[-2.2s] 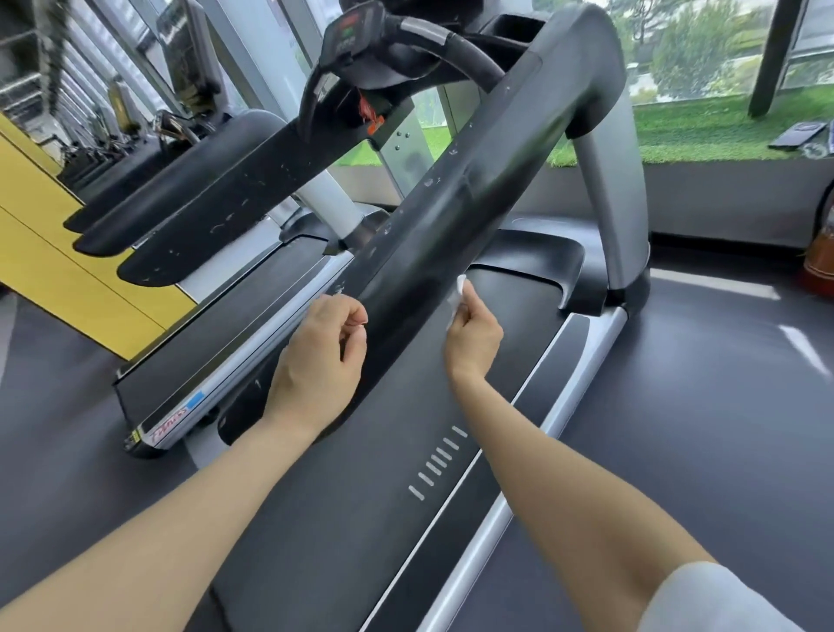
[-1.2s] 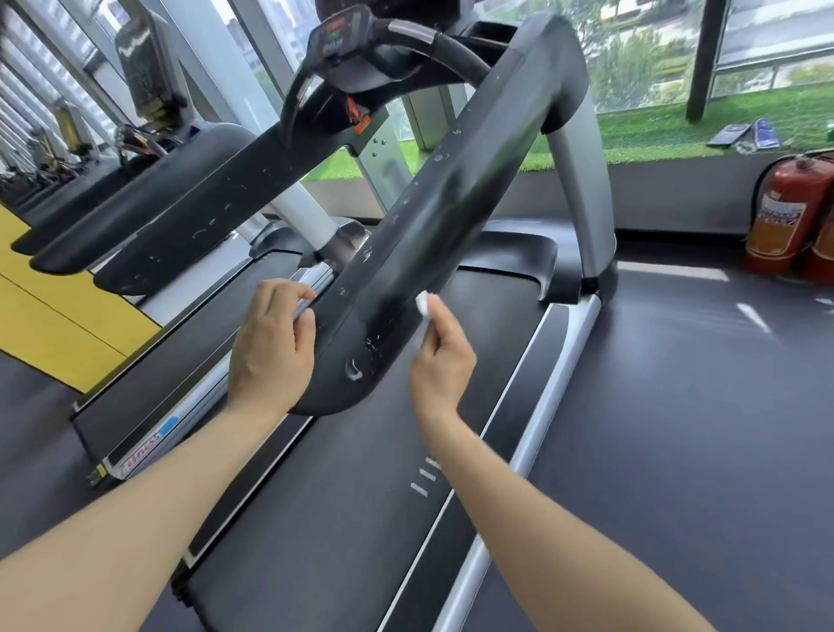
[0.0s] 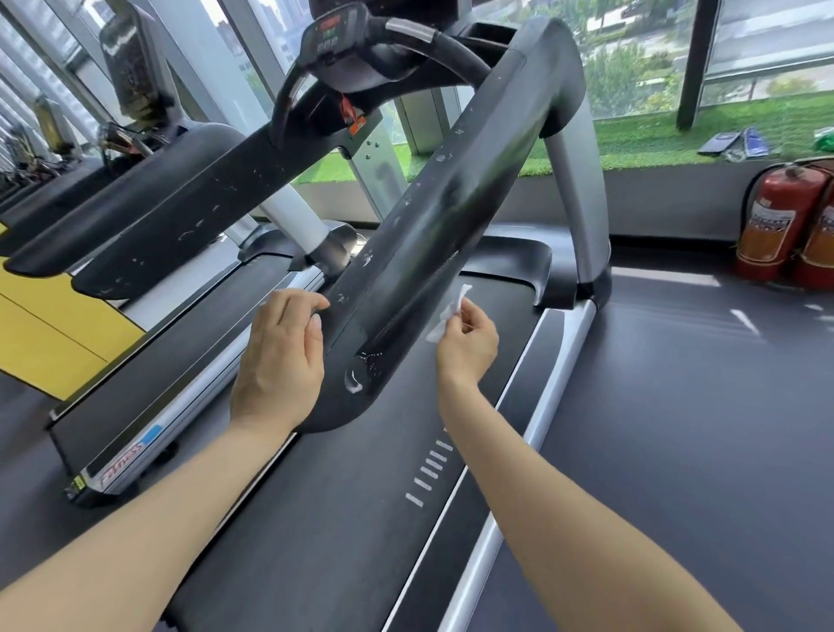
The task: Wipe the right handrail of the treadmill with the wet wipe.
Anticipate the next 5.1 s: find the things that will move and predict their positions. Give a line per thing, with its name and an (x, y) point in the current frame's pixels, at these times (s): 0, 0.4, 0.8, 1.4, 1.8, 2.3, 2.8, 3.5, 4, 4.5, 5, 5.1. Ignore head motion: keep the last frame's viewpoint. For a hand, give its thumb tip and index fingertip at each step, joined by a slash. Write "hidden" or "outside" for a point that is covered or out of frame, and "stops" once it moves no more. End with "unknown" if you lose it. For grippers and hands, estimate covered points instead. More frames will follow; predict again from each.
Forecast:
white wet wipe: (452, 310) (469, 247) (429, 277) (386, 385) (402, 351) (444, 281) (444, 254) (355, 400) (356, 409) (355, 368) (376, 316) (345, 351)
left hand: (311, 316)/(323, 308) (311, 314)/(324, 307) (311, 316)/(324, 307) (310, 317)/(325, 306) (309, 318)/(324, 307) (308, 319)/(323, 311) (310, 321)/(324, 313) (310, 318)/(325, 307) (307, 315)/(324, 307) (306, 316)/(322, 308) (263, 377)/(281, 354) (260, 386)/(279, 367)
right hand: (460, 316)/(454, 300) (467, 263)/(466, 250) (432, 296)/(429, 272) (393, 389)/(381, 365) (410, 365)/(411, 358) (448, 295)/(439, 287) (452, 270)/(445, 245) (369, 407)/(349, 381) (368, 419)/(348, 396) (377, 378)/(355, 351) (398, 321)/(365, 304) (371, 357)/(333, 342)

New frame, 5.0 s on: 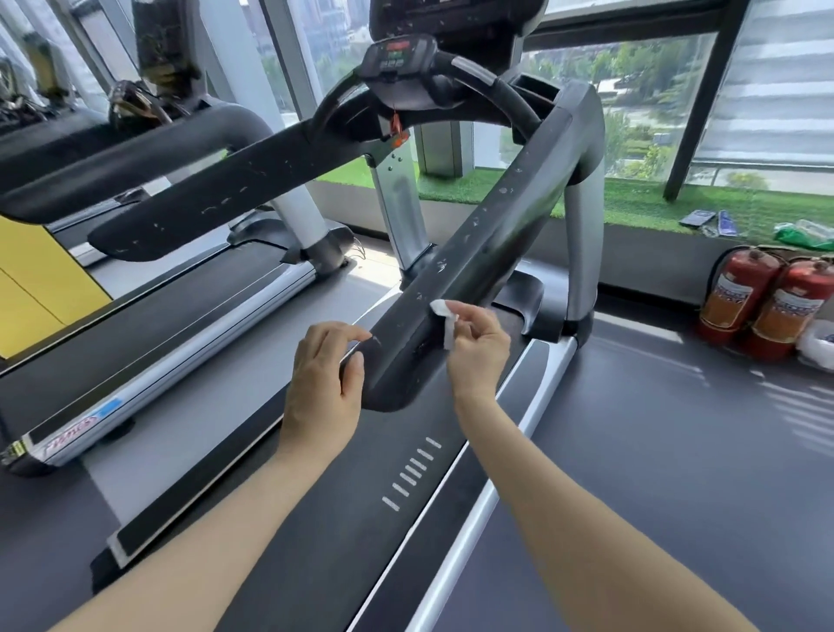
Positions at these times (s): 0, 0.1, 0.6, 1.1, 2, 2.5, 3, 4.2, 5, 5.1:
white wet wipe: (444, 317) (420, 343) (424, 370) (396, 389) (393, 411) (353, 378) (343, 426) (431, 381) (425, 324) (399, 351)
left hand: (352, 354)/(367, 336) (349, 362)/(363, 348) (348, 389)/(366, 366) (350, 389)/(367, 364) (348, 387)/(366, 362) (314, 376)/(333, 361) (352, 437)/(340, 429) (333, 388)/(340, 371) (323, 393)/(337, 383) (319, 401)/(333, 393)
right hand: (460, 325)/(442, 305) (437, 352)/(416, 333) (432, 378)/(423, 362) (404, 404)/(396, 393) (385, 421)/(402, 410) (340, 399)/(348, 378) (350, 421)/(353, 421) (408, 420)/(421, 372) (422, 349)/(429, 308) (396, 381)/(408, 330)

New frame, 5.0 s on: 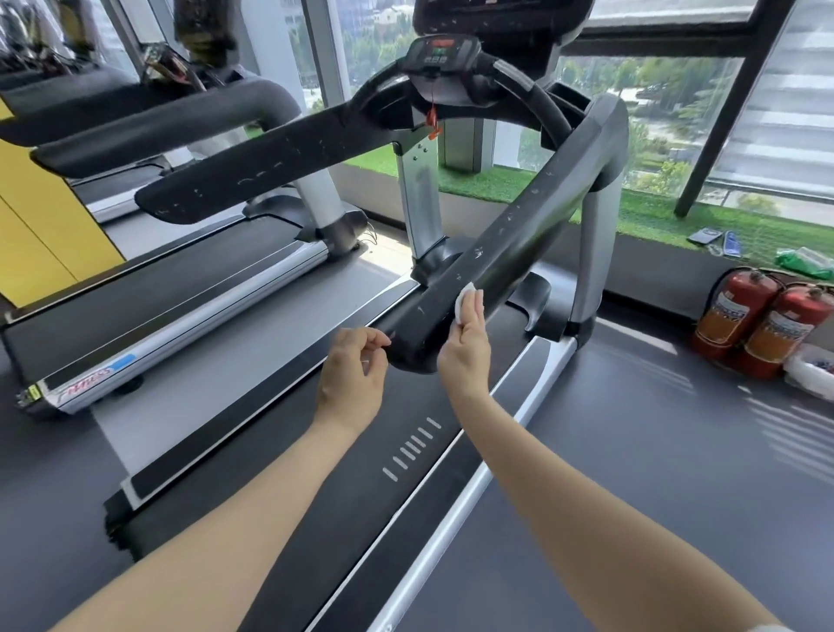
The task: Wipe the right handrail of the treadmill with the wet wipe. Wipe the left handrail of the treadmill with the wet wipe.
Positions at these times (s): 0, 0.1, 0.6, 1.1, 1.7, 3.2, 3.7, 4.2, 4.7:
white wet wipe: (463, 301) (440, 321) (375, 397) (596, 240) (699, 142) (626, 87) stops
left hand: (374, 349)/(387, 342) (370, 356)/(383, 350) (339, 358)/(352, 354) (538, 232)/(540, 228) (711, 129)/(697, 136) (630, 91)/(624, 99) (630, 94)/(628, 101) (641, 90)/(625, 102) (639, 96)/(625, 106)
right hand: (458, 322)/(467, 287) (436, 346)/(449, 303) (390, 399)/(382, 355) (610, 237)/(611, 227) (711, 129)/(701, 130) (634, 97)/(620, 97) (635, 96)/(620, 96) (639, 103)/(626, 100) (637, 106)/(624, 104)

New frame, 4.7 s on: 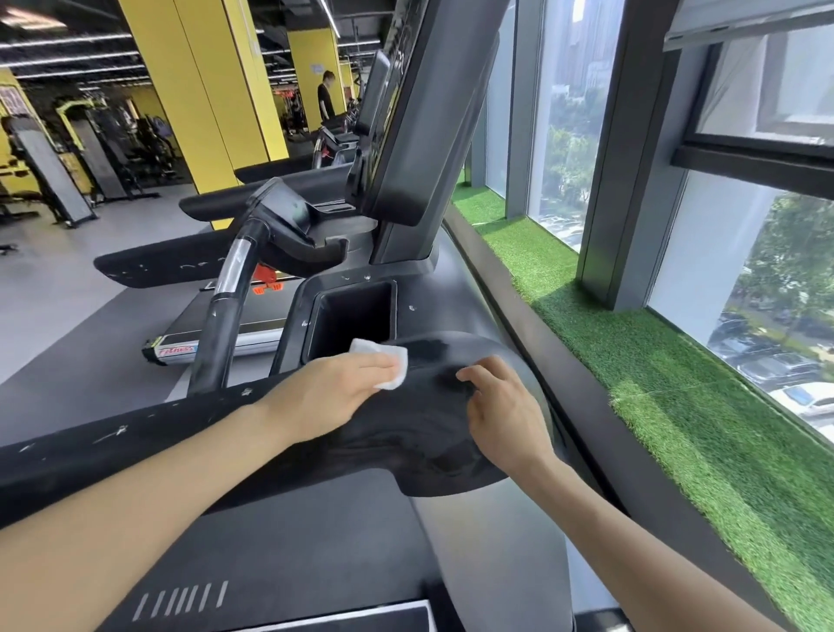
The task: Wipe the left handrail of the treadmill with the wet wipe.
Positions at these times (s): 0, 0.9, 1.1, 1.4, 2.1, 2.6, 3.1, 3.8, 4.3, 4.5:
white wet wipe: (384, 361) (360, 370) (291, 389) (333, 374) (228, 401) (225, 399) (238, 398) (332, 385) (452, 351) (420, 359)
left hand: (377, 388)/(391, 388) (346, 402)/(370, 381) (284, 415)/(304, 402) (327, 399)/(347, 388) (224, 427)/(243, 400) (217, 410)/(234, 399) (240, 430)/(260, 417) (329, 374)/(331, 407) (418, 349)/(423, 333) (334, 363)/(346, 342)
right hand: (479, 391)/(459, 371) (426, 396)/(408, 377) (402, 401)/(385, 385) (386, 410)/(366, 395) (356, 429)/(338, 416) (347, 430)/(330, 417) (344, 419)/(325, 408) (352, 385)/(337, 380) (477, 339)/(467, 342) (441, 361)/(428, 359)

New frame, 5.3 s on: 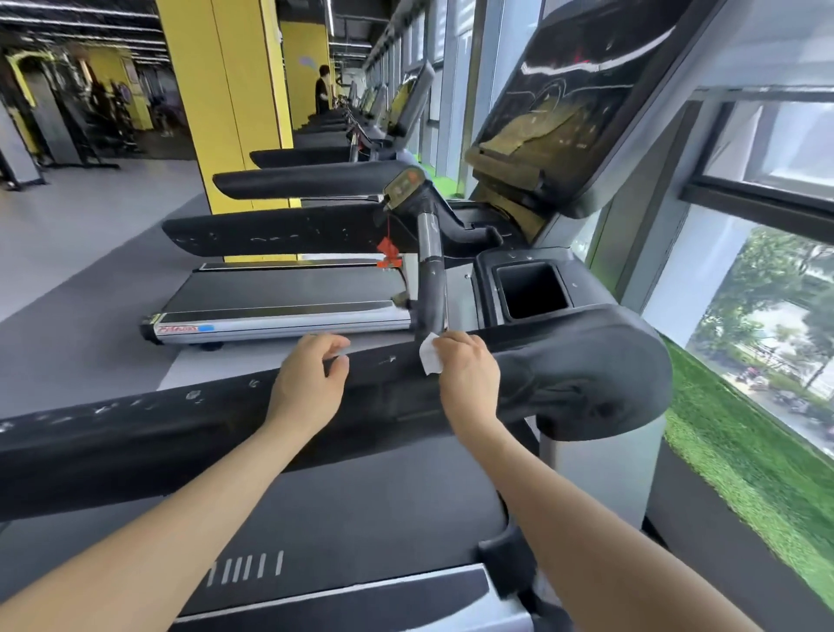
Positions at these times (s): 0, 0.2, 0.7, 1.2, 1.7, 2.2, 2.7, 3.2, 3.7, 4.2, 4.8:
white wet wipe: (431, 353) (416, 361) (415, 359) (438, 354) (423, 364) (410, 361) (396, 358) (367, 364) (345, 366) (382, 366) (367, 366)
left hand: (340, 352)/(348, 339) (340, 355)/(350, 343) (408, 330)/(403, 319) (440, 351)/(442, 339) (418, 340)/(427, 347) (417, 339)/(414, 345) (399, 333)/(396, 340) (373, 340)/(370, 344) (345, 339)/(340, 346) (373, 360)/(389, 353) (368, 349)/(369, 352)
right hand: (453, 368)/(437, 363) (441, 371)/(419, 354) (435, 344)/(421, 339) (483, 350)/(465, 341) (479, 352)/(458, 341) (480, 359)/(460, 350) (479, 364)/(461, 355) (449, 358)/(433, 340) (448, 363)/(432, 347) (444, 358)/(431, 345) (456, 360)/(437, 340)

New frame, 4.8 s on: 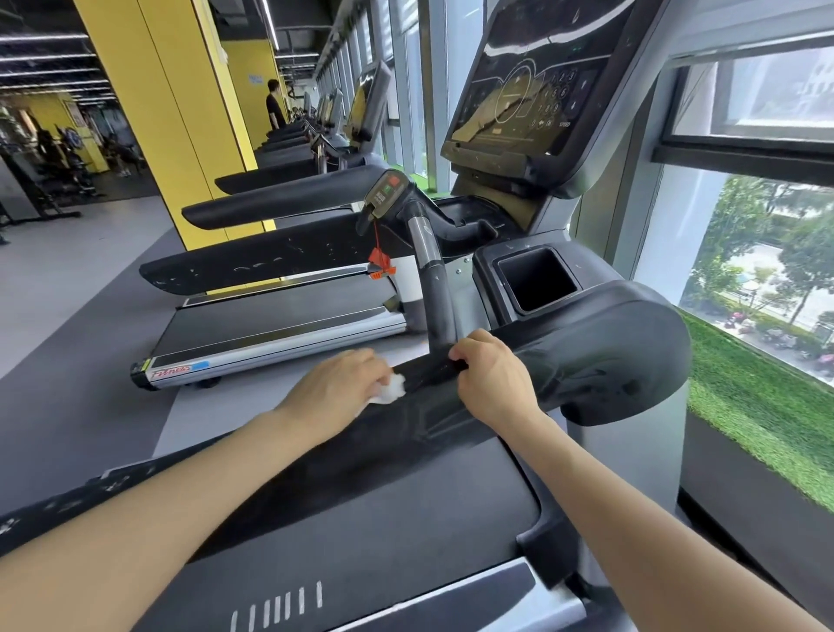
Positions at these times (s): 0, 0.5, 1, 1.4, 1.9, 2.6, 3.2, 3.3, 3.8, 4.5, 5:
white wet wipe: (388, 388) (425, 380) (456, 368) (479, 356) (354, 407) (374, 397) (391, 399) (392, 403) (354, 411) (262, 446) (296, 431)
left hand: (387, 371)/(388, 373) (418, 366)/(422, 370) (438, 354)/(453, 363) (462, 343)/(478, 352) (340, 391)/(353, 405) (357, 381)/(371, 394) (385, 385)/(390, 393) (384, 391)/(391, 397) (337, 397)/(351, 404) (250, 428)/(262, 439) (281, 414)/(292, 426)
right hand: (479, 366)/(455, 349) (490, 367)/(467, 347) (500, 370)/(478, 352) (515, 379)/(489, 357) (457, 382)/(433, 364) (451, 382)/(429, 364) (421, 382)/(407, 382) (425, 380)/(409, 380) (397, 392)/(374, 383) (379, 396)/(357, 389) (385, 402)/(361, 394)

